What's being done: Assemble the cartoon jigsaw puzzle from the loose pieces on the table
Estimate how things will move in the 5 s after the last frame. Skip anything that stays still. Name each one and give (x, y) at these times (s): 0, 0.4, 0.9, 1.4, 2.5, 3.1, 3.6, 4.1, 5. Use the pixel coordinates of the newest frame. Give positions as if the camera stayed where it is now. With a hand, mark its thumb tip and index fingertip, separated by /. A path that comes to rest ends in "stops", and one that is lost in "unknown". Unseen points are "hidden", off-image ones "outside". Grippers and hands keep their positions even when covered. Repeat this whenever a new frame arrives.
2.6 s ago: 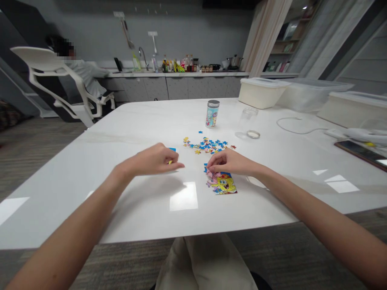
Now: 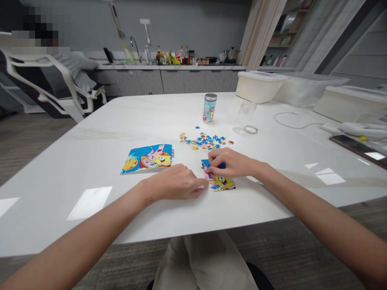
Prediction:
left hand: (199, 187)/(200, 187) (197, 184)/(199, 178) (197, 183)/(203, 177) (198, 183)/(202, 176) (202, 186)/(224, 180) (202, 184)/(218, 176) (202, 183)/(218, 176) (201, 182)/(213, 175) (209, 177)/(207, 169)
right hand: (208, 171)/(215, 178) (207, 164)/(211, 172) (210, 148)/(212, 158) (215, 146)/(220, 156) (212, 147)/(216, 156) (217, 141)/(217, 149) (214, 146)/(212, 150) (225, 142)/(219, 142) (218, 148)/(211, 146)

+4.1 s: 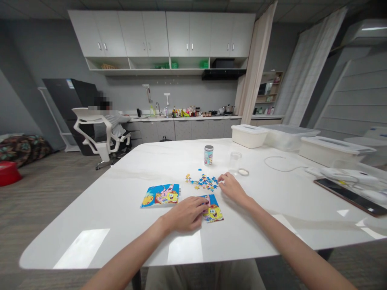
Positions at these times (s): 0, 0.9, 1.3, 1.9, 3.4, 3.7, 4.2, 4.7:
blue and yellow jigsaw piece: hidden hidden (212, 189) (212, 192) (204, 193) stops
left hand: (200, 217)/(210, 211) (207, 213)/(206, 205) (204, 215)/(205, 199) (201, 215)/(205, 204) (203, 196)/(203, 193) (205, 195)/(205, 193) (204, 193)/(205, 193) (205, 197)/(206, 193)
right hand: (221, 183)/(218, 182) (216, 188)/(211, 186) (215, 189)/(210, 187) (215, 190)/(212, 190) (205, 196)/(208, 194) (205, 193)/(207, 193) (205, 195)/(208, 194) (205, 197)/(207, 193)

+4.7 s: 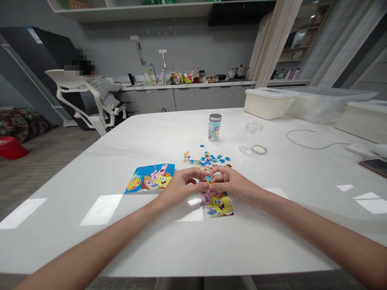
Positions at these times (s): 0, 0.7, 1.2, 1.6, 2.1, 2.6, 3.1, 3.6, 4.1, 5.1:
left hand: (208, 185)/(210, 178) (208, 182)/(208, 179) (207, 181)/(204, 179) (208, 182)/(206, 181) (209, 184)/(204, 182) (210, 188)/(206, 182) (211, 189)/(204, 184) (212, 188)/(206, 187) (212, 192)/(204, 186) (212, 188)/(203, 185)
right hand: (208, 187)/(211, 178) (207, 187)/(211, 181) (207, 187)/(210, 180) (208, 187)/(210, 183) (207, 188)/(211, 186) (208, 183)/(211, 182) (208, 183)/(211, 184) (208, 187)/(212, 190) (210, 190)/(210, 185) (209, 188)/(212, 185)

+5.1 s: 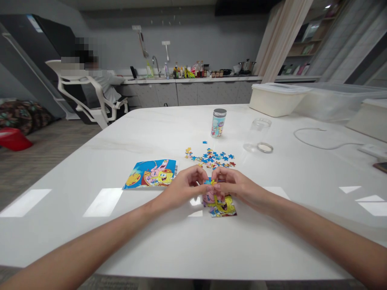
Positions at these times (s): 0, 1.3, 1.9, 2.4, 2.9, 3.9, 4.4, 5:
left hand: (215, 188)/(205, 184) (213, 186)/(210, 186) (210, 187)/(215, 187) (212, 182)/(207, 180) (212, 187)/(216, 183) (211, 181)/(210, 184) (210, 179)/(209, 183) (209, 178)/(208, 183)
right hand: (211, 188)/(215, 184) (210, 191)/(218, 185) (211, 184)/(217, 183) (210, 191)/(215, 188) (210, 193)/(217, 186) (210, 187)/(214, 193) (210, 184)/(212, 197) (208, 187)/(214, 184)

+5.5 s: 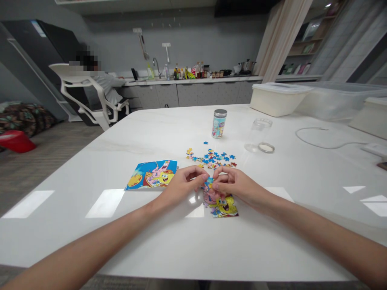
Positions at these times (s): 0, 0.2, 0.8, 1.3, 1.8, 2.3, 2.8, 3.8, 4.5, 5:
blue and yellow jigsaw piece: (209, 182) (211, 182) (206, 178) (202, 177) (207, 177) (211, 180) (211, 181) (213, 182) (214, 182) (204, 177)
left hand: (210, 176)/(209, 181) (212, 182)/(210, 182) (208, 177)/(204, 177) (204, 172)/(199, 171) (209, 182)/(204, 174) (212, 186)/(211, 178) (214, 187)/(207, 181) (216, 191)/(212, 182) (217, 187)/(211, 189) (203, 181)/(199, 181)

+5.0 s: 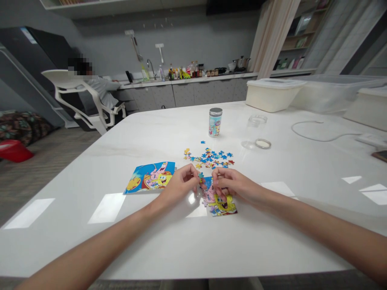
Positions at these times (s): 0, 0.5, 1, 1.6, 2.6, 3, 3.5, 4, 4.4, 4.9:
blue and yellow jigsaw piece: (201, 176) (200, 181) (206, 177) (207, 180) (211, 182) (205, 194) (207, 211) (203, 179) (209, 183) (233, 153)
left hand: (200, 181)/(197, 181) (203, 181)/(196, 178) (207, 177)/(206, 173) (210, 185)/(210, 176) (213, 186)/(207, 183) (206, 195)/(207, 193) (204, 207)/(208, 211) (200, 182)/(199, 183) (205, 190)/(199, 192) (186, 193)/(185, 204)
right hand: (212, 185)/(218, 184) (211, 183)/(217, 182) (211, 182)/(217, 182) (210, 185)/(212, 181) (208, 180)/(212, 183) (209, 178)/(214, 180) (218, 182)/(214, 183) (215, 185)/(211, 185) (216, 182)/(212, 186) (237, 152)/(234, 155)

